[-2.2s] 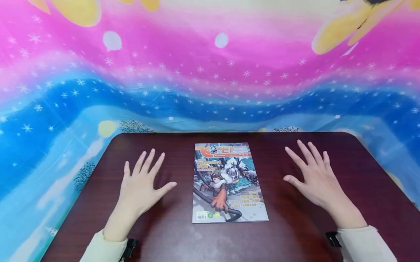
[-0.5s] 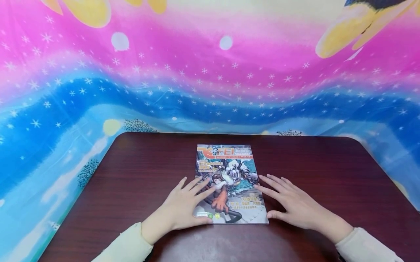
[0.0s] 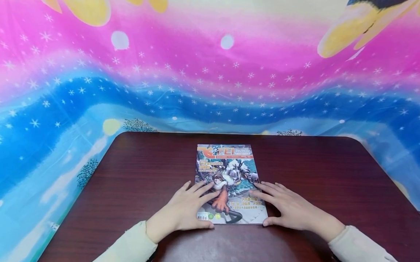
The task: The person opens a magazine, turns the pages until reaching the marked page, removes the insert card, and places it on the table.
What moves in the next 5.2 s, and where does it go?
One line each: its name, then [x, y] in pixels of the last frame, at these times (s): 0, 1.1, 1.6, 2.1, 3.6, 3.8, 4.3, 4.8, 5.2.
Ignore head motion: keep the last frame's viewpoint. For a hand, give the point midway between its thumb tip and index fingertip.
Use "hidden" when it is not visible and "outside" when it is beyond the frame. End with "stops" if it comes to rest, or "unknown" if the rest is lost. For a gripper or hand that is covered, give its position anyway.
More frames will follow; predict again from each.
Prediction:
illustrated magazine: [228, 180] [228, 180] [228, 180] [228, 180] [225, 179] [224, 179] [212, 179] [201, 179] [196, 179]
left hand: [219, 209] [218, 212] [218, 213] [232, 209] [209, 171] [194, 168] [162, 173] [141, 181] [132, 191]
right hand: [258, 209] [256, 207] [255, 203] [254, 195] [258, 170] [260, 176] [263, 190] [263, 204] [262, 210]

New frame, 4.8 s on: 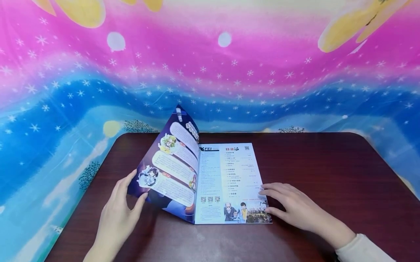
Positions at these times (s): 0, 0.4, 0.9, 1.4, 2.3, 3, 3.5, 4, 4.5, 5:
left hand: [142, 183] [133, 193] [132, 210] [136, 211] [141, 213] [141, 213] [142, 214] [153, 207] [182, 200] [211, 192]
right hand: [265, 203] [264, 209] [264, 209] [264, 209] [264, 207] [260, 193] [257, 189] [250, 184] [242, 179] [233, 176]

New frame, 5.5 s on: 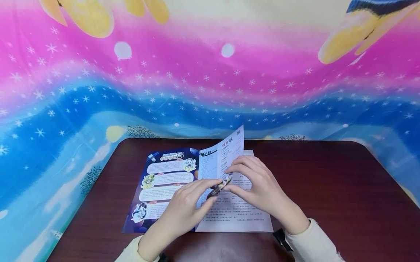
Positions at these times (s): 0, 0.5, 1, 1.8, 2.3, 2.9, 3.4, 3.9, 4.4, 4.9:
left hand: [223, 191] [216, 185] [193, 180] [161, 184] [147, 192] [146, 204] [143, 214] [146, 215] stops
right hand: [227, 181] [228, 179] [237, 182] [253, 198] [260, 209] [264, 216] unknown

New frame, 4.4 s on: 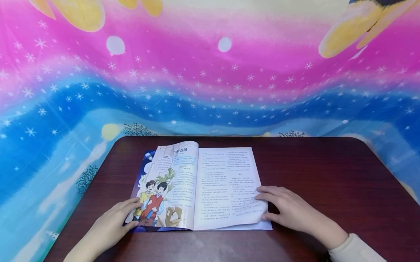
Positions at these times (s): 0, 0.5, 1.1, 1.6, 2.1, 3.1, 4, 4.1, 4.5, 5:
left hand: [143, 216] [143, 215] [153, 205] [186, 194] [213, 195] [218, 192] [189, 188] [185, 187] [166, 187] [149, 194]
right hand: [261, 209] [257, 199] [246, 189] [237, 184] [230, 184] [223, 184] [236, 187] [239, 188] [245, 192] [252, 200]

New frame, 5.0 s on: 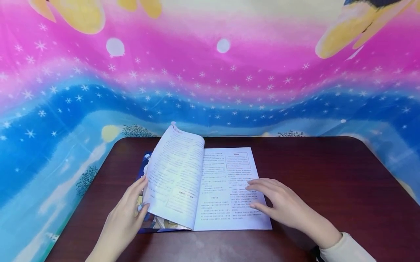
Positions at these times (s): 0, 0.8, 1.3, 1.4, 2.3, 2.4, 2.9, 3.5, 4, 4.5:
left hand: [149, 194] [142, 209] [140, 215] [139, 215] [141, 217] [141, 217] [141, 217] [141, 217] [142, 217] [162, 205]
right hand: [251, 199] [264, 209] [265, 213] [265, 213] [263, 212] [263, 211] [261, 204] [255, 194] [249, 187] [237, 183]

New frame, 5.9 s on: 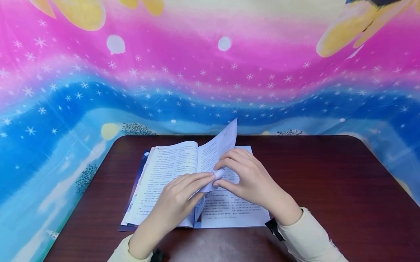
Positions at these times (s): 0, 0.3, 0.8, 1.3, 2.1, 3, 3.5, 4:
left hand: [212, 186] [205, 183] [177, 178] [153, 186] [143, 206] [144, 209] [153, 209] [153, 212]
right hand: [217, 178] [219, 176] [233, 182] [251, 189] [264, 202] [265, 209] [263, 210] [262, 207]

